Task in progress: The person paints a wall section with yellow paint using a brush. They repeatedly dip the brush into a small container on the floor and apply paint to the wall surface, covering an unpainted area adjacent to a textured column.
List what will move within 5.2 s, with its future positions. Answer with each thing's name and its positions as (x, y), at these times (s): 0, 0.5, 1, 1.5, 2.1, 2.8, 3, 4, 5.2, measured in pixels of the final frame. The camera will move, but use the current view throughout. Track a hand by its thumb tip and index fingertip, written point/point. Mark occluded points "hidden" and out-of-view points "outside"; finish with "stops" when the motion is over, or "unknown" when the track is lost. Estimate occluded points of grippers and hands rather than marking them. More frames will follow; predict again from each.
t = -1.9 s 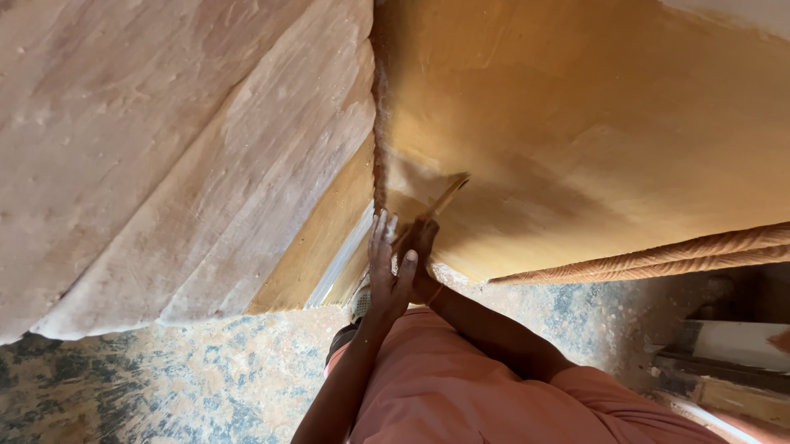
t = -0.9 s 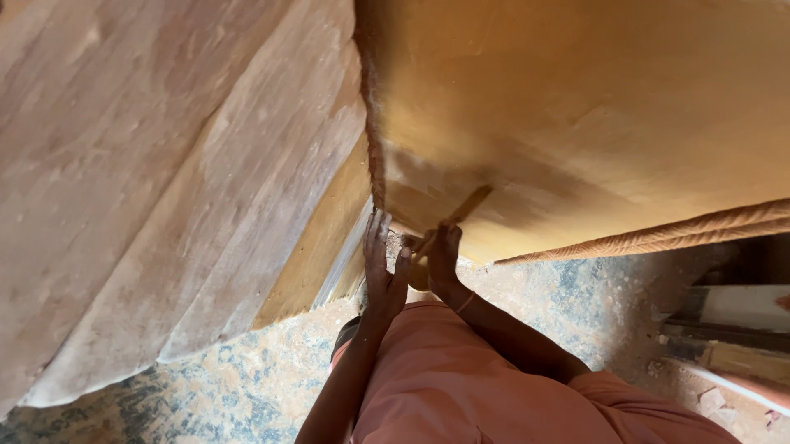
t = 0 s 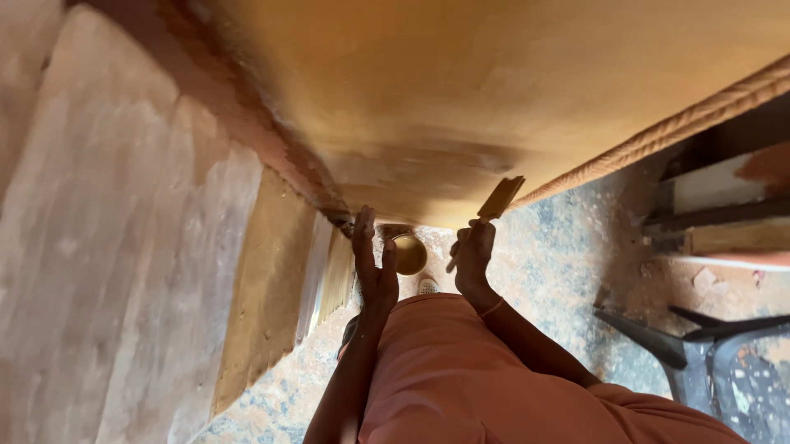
wide paintbrush: (492, 207) (445, 181) (498, 166) (575, 186) (588, 189) (540, 199) (471, 191) (430, 196) (408, 195)
left hand: (388, 240)/(370, 211) (394, 229)/(377, 199) (402, 224)/(390, 194) (402, 224)/(388, 194) (413, 221)/(401, 192) (393, 226)/(377, 199) (387, 228)/(371, 202) (377, 235)/(360, 210) (358, 246)/(338, 224)
right hand: (475, 221)/(466, 222) (445, 206)/(440, 205) (486, 194)/(481, 199) (551, 207)/(542, 205) (561, 216)/(550, 211) (517, 215)/(506, 207) (454, 218)/(459, 206) (438, 221)/(432, 223) (395, 213)/(391, 220)

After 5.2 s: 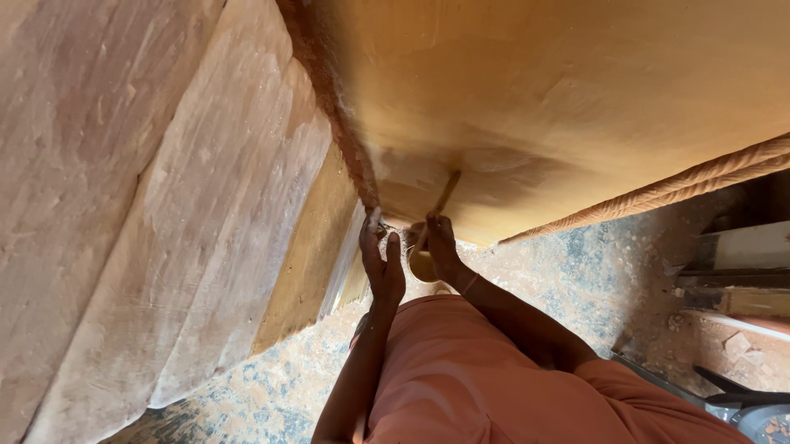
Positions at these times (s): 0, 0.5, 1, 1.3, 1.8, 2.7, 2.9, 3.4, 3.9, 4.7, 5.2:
wide paintbrush: (444, 197) (383, 182) (436, 197) (407, 186) (385, 173) (420, 195) (394, 193) (442, 209) (439, 212) (411, 206) (398, 208)
left hand: (393, 234)/(377, 210) (400, 235)/(384, 211) (396, 232)/(377, 208) (389, 232)/(375, 210) (382, 234)/(370, 212) (380, 238)/(373, 215) (379, 236)/(372, 211) (379, 228)/(373, 204) (375, 228)/(368, 206) stops
right hand: (429, 212)/(423, 219) (390, 197)/(389, 201) (426, 211)/(419, 218) (399, 198)/(396, 206) (385, 182)/(388, 189) (399, 214)/(407, 213) (390, 213)/(394, 206) (423, 219)/(423, 225) (428, 217)/(445, 206) (386, 224)/(396, 211) (383, 213)/(391, 222)

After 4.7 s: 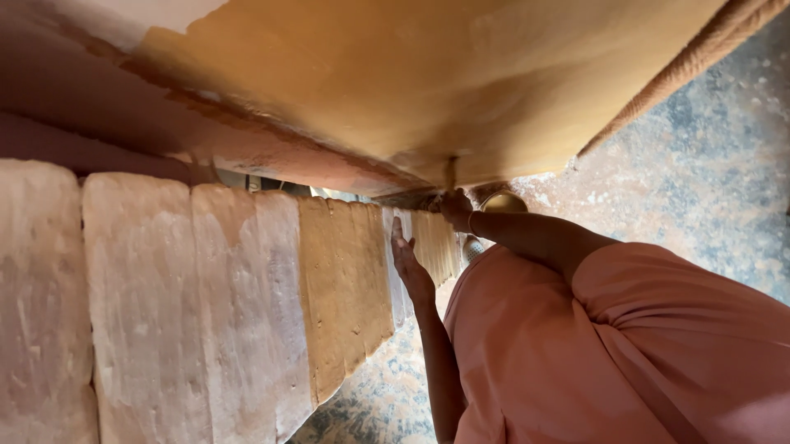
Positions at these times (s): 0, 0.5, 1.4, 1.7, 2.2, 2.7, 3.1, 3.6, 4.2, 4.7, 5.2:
wide paintbrush: (451, 179) (440, 186) (404, 170) (429, 178) (407, 186) (447, 171) (425, 172) (422, 176) (451, 183) (492, 184) (600, 220)
left hand: (399, 239)/(395, 217) (399, 238)/(401, 216) (402, 243)/(411, 223) (408, 245)/(418, 225) (412, 248)/(422, 227) (406, 253)/(418, 233) (410, 249)/(423, 230) (403, 250)/(417, 231) (408, 249)/(422, 230) (429, 255)/(439, 240) (469, 347)/(483, 363)
right hand: (434, 208)/(439, 190) (427, 198)/(439, 202) (410, 192)/(417, 187) (419, 198)/(429, 197) (418, 203)/(422, 195) (436, 196)/(443, 197) (424, 196)/(433, 188) (429, 195)/(438, 191) (440, 204)/(447, 202) (469, 214)/(472, 213) (578, 223)/(578, 232)

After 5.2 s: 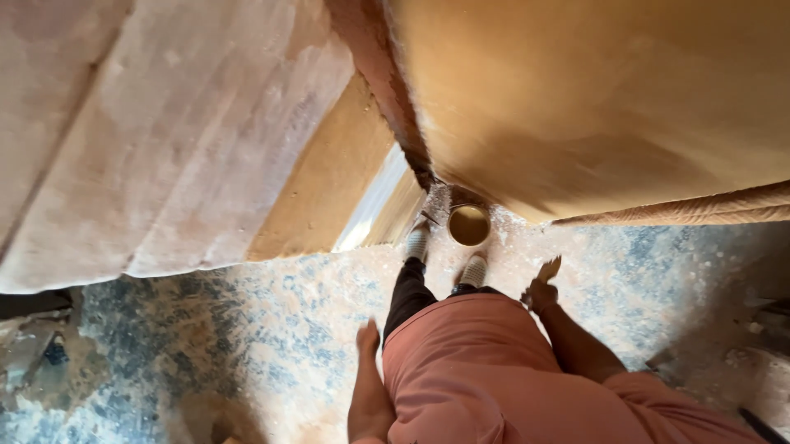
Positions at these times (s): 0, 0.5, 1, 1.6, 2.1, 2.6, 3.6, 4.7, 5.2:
wide paintbrush: (546, 274) (557, 283) (561, 286) (617, 292) (489, 231) (479, 230) (451, 227) (402, 202) (436, 152)
left hand: (375, 304)/(376, 322) (399, 329)/(392, 339) (438, 320)/(431, 318) (465, 406)/(466, 416) (530, 346)/(531, 345) (559, 354)/(563, 354) (497, 340)/(494, 336) (373, 295)/(352, 274) (353, 296)/(339, 284)
right hand: (528, 265)/(523, 272) (542, 286)/(539, 294) (547, 287)/(545, 293) (602, 302)/(611, 308) (497, 242)/(499, 238) unknown

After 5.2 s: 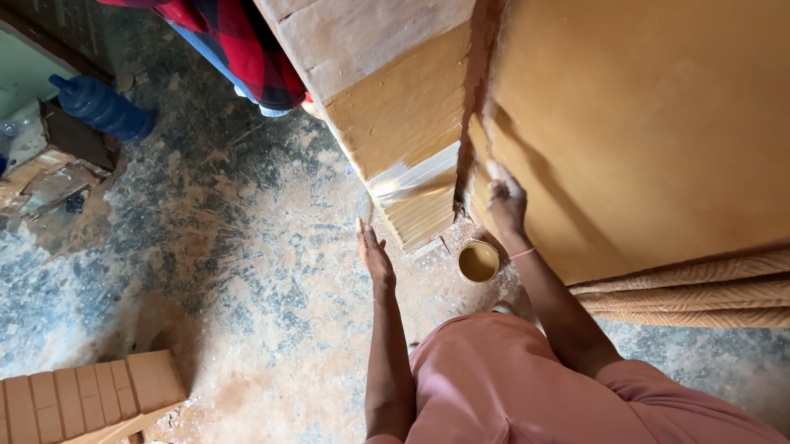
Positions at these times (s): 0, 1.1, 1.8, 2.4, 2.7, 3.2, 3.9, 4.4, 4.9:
wide paintbrush: (486, 153) (397, 205) (383, 222) (377, 226) (474, 174) (446, 189) (466, 174) (467, 185) (405, 226)
left hand: (367, 227)/(358, 219) (356, 243)/(347, 232) (333, 263)/(327, 249) (344, 249)/(337, 238) (354, 253)/(345, 245) (370, 249)/(360, 241) (355, 222)/(347, 218) (359, 220)/(350, 206) (351, 229)/(343, 224)
right hand: (492, 188)/(495, 166) (421, 237)/(418, 214) (405, 245)/(401, 222) (413, 246)/(408, 231) (469, 208)/(473, 189) (461, 220)/(455, 213) (472, 212)/(476, 191) (478, 212)/(479, 200) (435, 239)/(430, 228)

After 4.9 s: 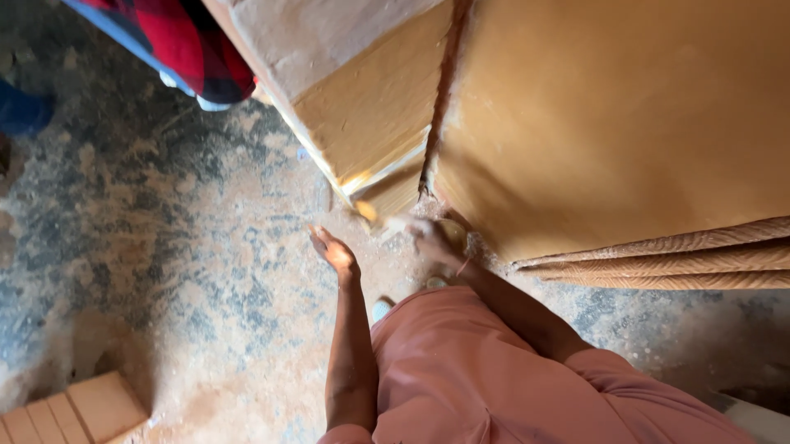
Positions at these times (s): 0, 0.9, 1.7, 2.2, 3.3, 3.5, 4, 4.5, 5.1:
wide paintbrush: (378, 218) (390, 190) (356, 218) (374, 197) (424, 173) (372, 202) (412, 176) (403, 181) (380, 198)
left hand: (320, 229)/(309, 222) (309, 264)/(299, 259) (308, 265)/(298, 260) (310, 265)/(302, 262) (313, 263)/(305, 259) (312, 265)/(304, 260) (307, 269)/(298, 263) (304, 268)/(296, 262) (294, 263)/(290, 257)
right hand: (410, 230)/(404, 218) (415, 230)/(409, 202) (382, 228)/(379, 234) (395, 219)/(390, 221) (419, 201)/(414, 200) (391, 221)/(386, 224) (412, 205)/(406, 206) (412, 207)/(405, 212) (395, 212)/(393, 223)

